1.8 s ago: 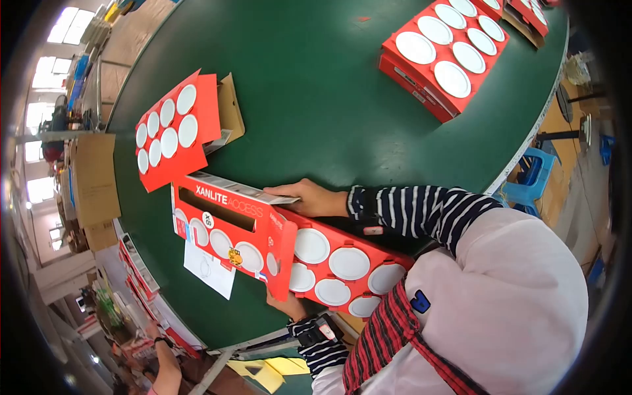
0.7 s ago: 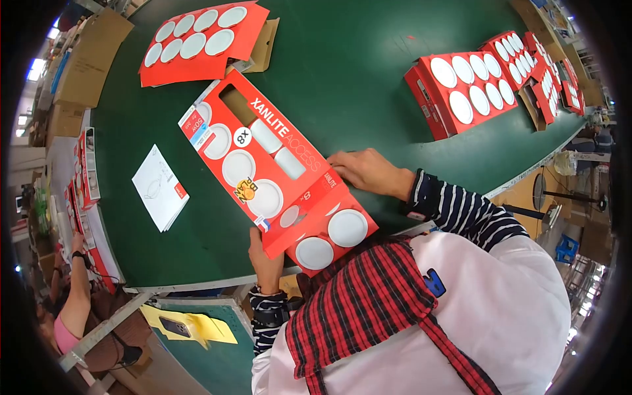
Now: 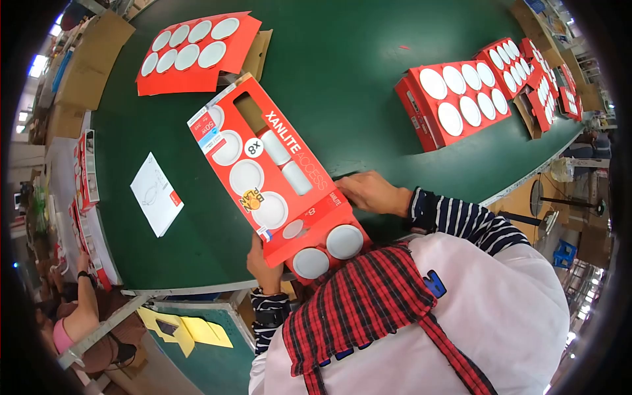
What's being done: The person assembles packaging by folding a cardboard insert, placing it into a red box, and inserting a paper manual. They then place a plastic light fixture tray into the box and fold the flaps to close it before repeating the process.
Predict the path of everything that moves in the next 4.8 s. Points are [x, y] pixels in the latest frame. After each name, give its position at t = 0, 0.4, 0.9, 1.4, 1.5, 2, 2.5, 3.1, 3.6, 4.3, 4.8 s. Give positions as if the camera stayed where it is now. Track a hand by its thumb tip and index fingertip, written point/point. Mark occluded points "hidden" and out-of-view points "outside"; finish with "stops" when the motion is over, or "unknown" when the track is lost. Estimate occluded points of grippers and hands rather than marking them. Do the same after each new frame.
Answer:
red Xanlite window box: [265, 166] [264, 170] [262, 186] [259, 173] [257, 165] [255, 160] [264, 159] [263, 155] [269, 162] [281, 161] [281, 158]
red tray of eight white lights: [321, 245] [330, 245] [335, 250] [330, 241] [325, 232] [311, 225] [306, 226] [315, 218] [333, 219] [340, 225] [346, 221]
left hand: [279, 238]/[262, 228] [284, 254]/[271, 249] [286, 270]/[280, 266] [285, 256]/[280, 251] [278, 246]/[276, 241] [264, 232]/[261, 222] [261, 229]/[264, 218] [271, 220]/[274, 211] [294, 224]/[285, 216] [294, 226]/[275, 215] [294, 221]/[283, 214]
right hand: [342, 195]/[338, 188] [347, 195]/[343, 188] [348, 201]/[344, 193] [345, 188]/[338, 176] [338, 178]/[328, 164] [329, 172]/[311, 160] [327, 175]/[302, 158] [326, 168]/[312, 144] [338, 170]/[323, 151] [350, 178]/[338, 163] [360, 174]/[345, 160]

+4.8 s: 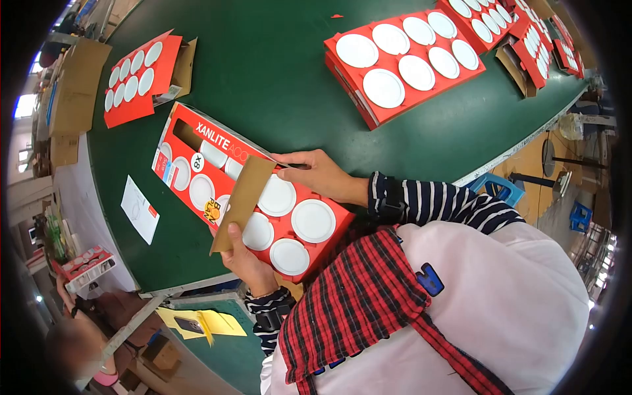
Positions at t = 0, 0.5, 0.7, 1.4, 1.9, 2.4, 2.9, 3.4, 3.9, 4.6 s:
red Xanlite window box: [207, 173] [206, 174] [206, 175] [211, 169] [210, 169] [213, 162] [235, 189] [233, 176] [224, 182] [245, 230]
red tray of eight white lights: [278, 219] [280, 219] [282, 217] [291, 218] [294, 217] [294, 213] [312, 228] [305, 220] [298, 239] [259, 217]
left hand: [228, 225]/[227, 218] [230, 226]/[229, 219] [234, 227]/[231, 220] [242, 226]/[228, 220] [258, 202]/[244, 189] [271, 192]/[263, 179] [273, 266]/[270, 252] [271, 244]/[246, 239] [262, 249]/[224, 234] [292, 308]/[278, 293]
right hand: [278, 174]/[270, 160] [279, 171]/[273, 161] [284, 169]/[277, 154] [295, 174]/[300, 174] [286, 174]/[289, 170] [289, 168]/[288, 154] [329, 189]/[303, 179] [315, 195]/[306, 165] [308, 200]/[302, 188] [356, 232]/[335, 226]

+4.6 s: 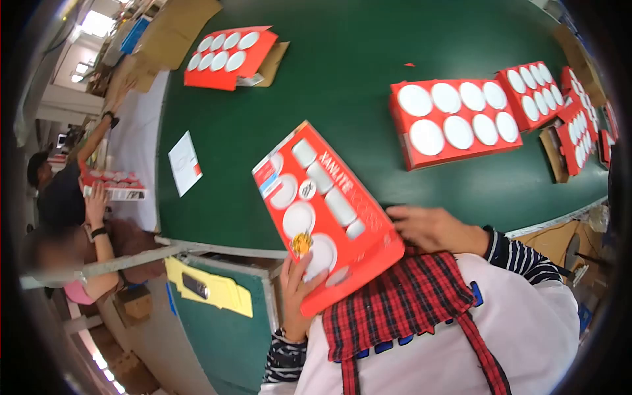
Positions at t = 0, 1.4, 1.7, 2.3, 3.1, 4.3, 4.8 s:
red Xanlite window box: [318, 207] [288, 159] [288, 159] [282, 156] [301, 210] [333, 259] [314, 218]
red tray of eight white lights: [331, 202] [302, 151] [302, 151] [305, 200] hidden [329, 262] [306, 241]
white paper manual: [185, 163] [316, 269] [364, 225] [461, 169] [460, 332] [413, 253] [475, 305]
left hand: [327, 288]/[325, 268] [254, 251]/[270, 249] [301, 224]/[304, 213] [256, 218]/[257, 203] [161, 304]/[167, 232] [261, 302]/[216, 217] [247, 282]/[186, 222]
right hand: [407, 235]/[394, 225] [382, 214]/[381, 138] [428, 242]/[394, 226] [502, 195]/[498, 183] [567, 298]/[580, 256] [595, 243]/[564, 232] [570, 292]/[561, 273]

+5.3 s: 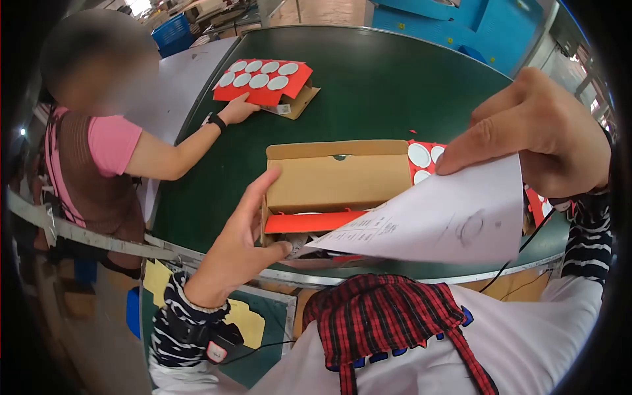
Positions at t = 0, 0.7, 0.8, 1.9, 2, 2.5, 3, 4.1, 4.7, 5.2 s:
red Xanlite window box: [331, 207] [333, 207] [333, 207] [348, 231] [352, 224] [365, 226] [362, 223] [374, 226] [382, 222] [373, 213]
white paper manual: [434, 219] [309, 268] [309, 268] hidden hidden hidden hidden hidden hidden hidden
left hand: [287, 244]/[280, 172] [240, 214]/[259, 180] [239, 214]/[257, 181] [309, 221]/[288, 189] [323, 235]/[300, 205] [340, 247]/[324, 212] [332, 266]/[323, 256] [365, 272]/[363, 253] [373, 269]/[381, 240] [382, 262]/[397, 259]
right hand: [516, 159]/[454, 163] [394, 275]/[384, 262] [400, 277]/[394, 262] [423, 206]/[406, 182] [416, 212]/[404, 183] [436, 230]/[420, 213] [424, 250]/[410, 239] [435, 245]/[424, 219] [438, 248]/[436, 224] [426, 242]/[437, 221]

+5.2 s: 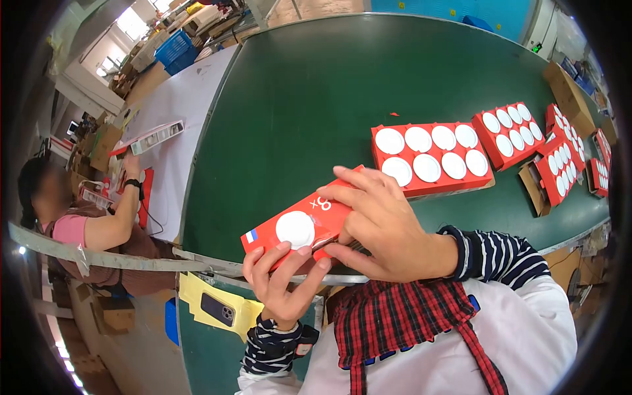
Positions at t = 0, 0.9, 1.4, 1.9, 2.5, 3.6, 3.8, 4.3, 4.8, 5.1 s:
red Xanlite window box: [308, 222] [326, 231] [331, 239] [323, 233] [336, 219] [190, 110] [209, 106] [199, 94] stops
red light tray stacked on a box: [432, 156] [432, 156] [432, 156] [432, 156] [432, 156] [432, 156] [432, 156] [409, 153] [376, 139] [373, 139]
left hand: [318, 265]/[321, 264] [324, 270]/[325, 271] [326, 272]/[318, 274] [312, 266]/[314, 258] [318, 248]/[293, 186] [197, 118]/[183, 110] [216, 126]/[209, 116] [342, 184]/[343, 176] [309, 161]/[313, 164] [304, 154]/[304, 152]
right hand: [338, 252]/[349, 232] [355, 261]/[335, 234] [348, 271]/[341, 244] [348, 259]/[330, 251] [361, 244]/[345, 235] [490, 215]/[486, 206] [485, 222]/[481, 211] [482, 157]/[471, 161] [437, 153]/[426, 156] [432, 151]/[423, 155]

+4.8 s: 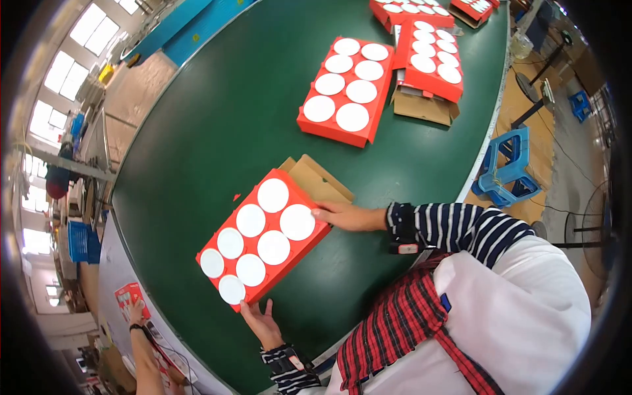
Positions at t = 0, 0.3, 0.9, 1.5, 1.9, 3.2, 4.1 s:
red light tray stacked on a box: [263, 237] [261, 237] [227, 251] [175, 232] stops
red tray of eight white lights: [347, 89] [347, 89] [347, 89] [347, 88] [325, 136] [387, 150] [386, 152]
red Xanlite window box: hidden hidden [373, 38] [380, 29] [334, 51] [302, 203] [350, 323]
white paper manual: hidden hidden hidden hidden hidden [290, 222] [344, 247]
left hand: [240, 304]/[245, 294] [232, 301]/[231, 292] [249, 267]/[252, 260] [282, 117]/[273, 117] [310, 183]/[302, 179] [262, 201]/[240, 183] [301, 364]/[288, 334]
right hand: [314, 209]/[310, 208] [310, 207]/[308, 206] [309, 214]/[306, 213] [371, 99]/[376, 93] [365, 143]/[357, 128] [424, 137]/[412, 131] [426, 132]/[417, 121]

